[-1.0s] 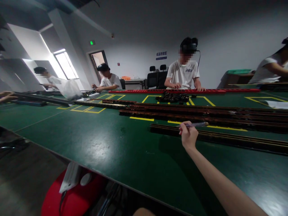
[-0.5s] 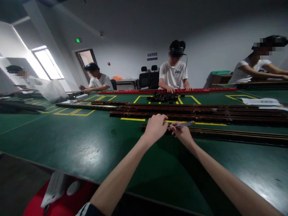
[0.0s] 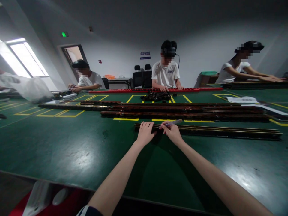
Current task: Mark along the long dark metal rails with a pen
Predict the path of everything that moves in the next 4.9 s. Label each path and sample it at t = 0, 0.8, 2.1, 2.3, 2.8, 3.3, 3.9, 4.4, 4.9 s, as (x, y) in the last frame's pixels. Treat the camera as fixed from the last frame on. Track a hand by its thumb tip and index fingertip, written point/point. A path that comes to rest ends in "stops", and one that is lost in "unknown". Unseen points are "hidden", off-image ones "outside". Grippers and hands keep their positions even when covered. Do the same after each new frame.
bundle of dark metal rails: (202, 131) (201, 131) (199, 131) (199, 131) (197, 131) stops
left hand: (155, 131)/(154, 123) (155, 129)/(154, 124) (153, 128)/(151, 123) (153, 128)/(151, 123) (152, 128)/(151, 123) (152, 127)/(152, 124) (150, 127)/(153, 122) stops
right hand: (160, 124)/(161, 127) (164, 123)/(164, 127) stops

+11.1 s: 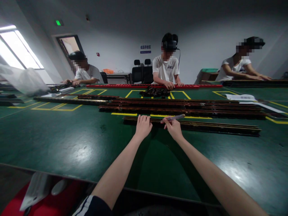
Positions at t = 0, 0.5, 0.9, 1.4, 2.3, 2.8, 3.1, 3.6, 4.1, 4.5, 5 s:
bundle of dark metal rails: (186, 126) (184, 126) (183, 126) (183, 126) (182, 126) (181, 126) stops

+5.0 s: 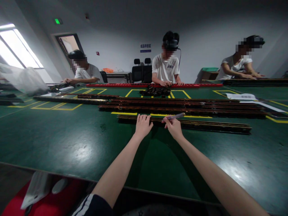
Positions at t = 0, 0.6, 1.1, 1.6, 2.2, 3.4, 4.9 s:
bundle of dark metal rails: (180, 124) (180, 124) (180, 124) (177, 124) (177, 124) (175, 124) (174, 123)

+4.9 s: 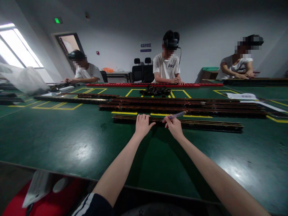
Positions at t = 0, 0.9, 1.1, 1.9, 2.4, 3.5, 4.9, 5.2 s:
bundle of dark metal rails: (174, 123) (174, 123) (173, 123) (173, 123) (172, 123) (172, 123) (168, 122) (168, 122)
left hand: (155, 122)/(150, 117) (154, 122)/(149, 117) (154, 121)/(149, 117) (154, 122)/(149, 117) (153, 122)/(150, 116) (152, 121)/(150, 117) (148, 121)/(152, 115) (148, 121)/(151, 116)

